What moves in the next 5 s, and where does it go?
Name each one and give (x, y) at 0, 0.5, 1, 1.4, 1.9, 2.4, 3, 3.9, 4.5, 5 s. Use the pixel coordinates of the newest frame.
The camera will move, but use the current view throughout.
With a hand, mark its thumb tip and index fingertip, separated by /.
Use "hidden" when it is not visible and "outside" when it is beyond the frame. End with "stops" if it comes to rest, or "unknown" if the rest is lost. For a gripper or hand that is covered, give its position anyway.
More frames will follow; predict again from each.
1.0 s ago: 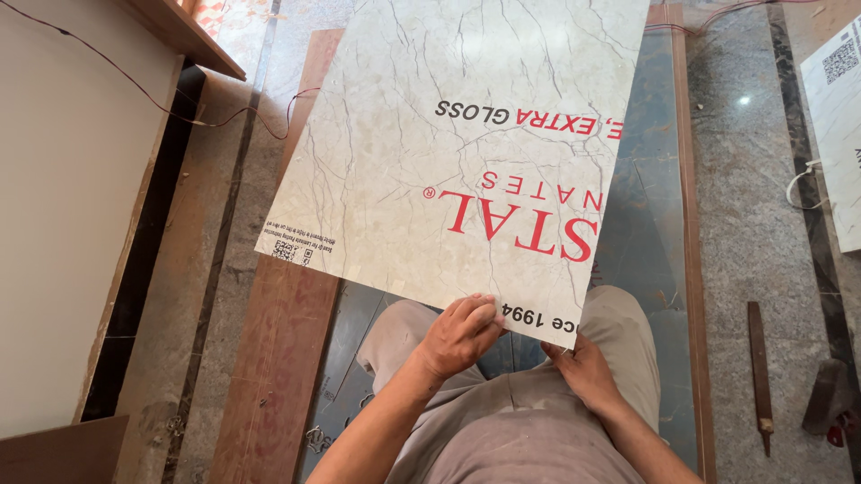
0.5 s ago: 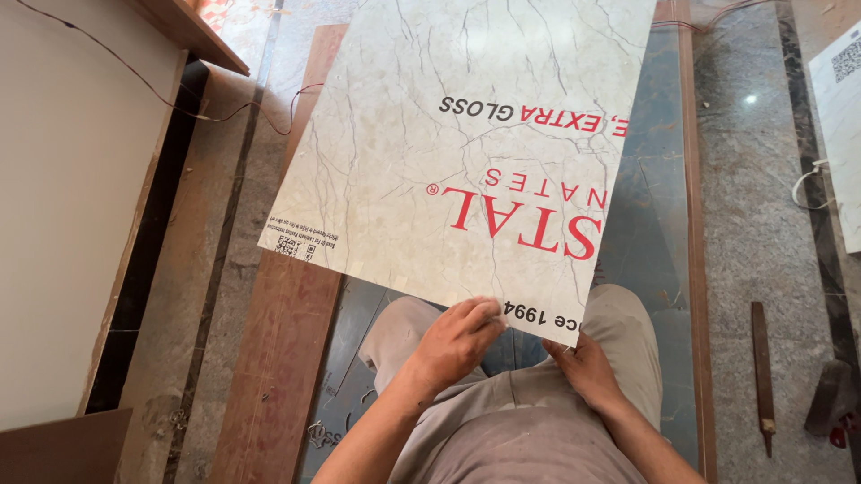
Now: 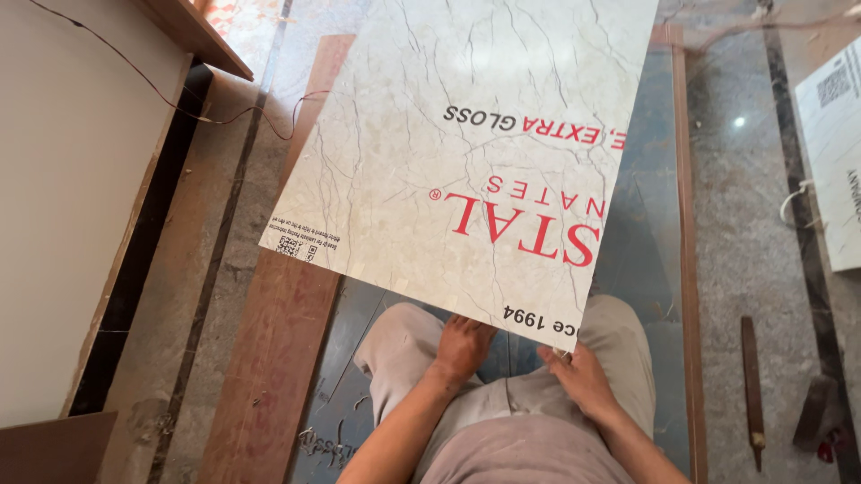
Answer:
marble-patterned laminated panel with red lettering: (474, 145) (484, 145) (481, 143) (479, 145) (483, 148) (486, 148) (488, 150) (488, 146) (495, 141) (483, 146)
left hand: (495, 330)/(498, 322) (512, 357)/(507, 338) (464, 315)/(466, 296) (464, 316)/(468, 288) (468, 316)/(456, 306) (468, 316)/(459, 309) (457, 334)/(463, 320) (474, 315)/(471, 314) (444, 322)/(424, 298) (421, 295)/(424, 275)
right hand: (538, 350)/(543, 344) (554, 356)/(545, 344) (549, 355)/(544, 349) (544, 354)/(543, 349) (543, 359)/(541, 343) (544, 359)/(542, 345) (547, 354)/(547, 349) (541, 356)/(548, 347) (541, 345)/(540, 345) (562, 329)/(557, 323)

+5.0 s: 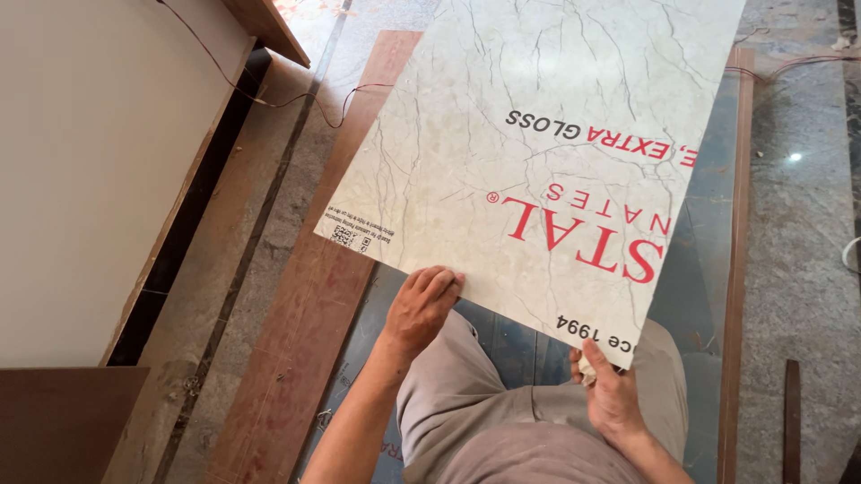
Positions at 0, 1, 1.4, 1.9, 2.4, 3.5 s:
marble-patterned laminated panel with red lettering: (537, 152) (549, 151) (550, 151) (551, 150) (557, 149) (550, 143)
crumpled wad of masking tape: (588, 371) (629, 358) (629, 358) (627, 356) (635, 356) (594, 355)
left hand: (456, 292)/(462, 272) (494, 309)/(492, 295) (492, 307)/(489, 286) (477, 309)/(486, 293) (491, 307)/(487, 315) (446, 282)/(453, 258)
right hand: (590, 345)/(584, 339) (635, 334)/(629, 323) (635, 338)/(631, 324) (634, 338)/(629, 323) (641, 337)/(634, 319) (576, 348)/(575, 331)

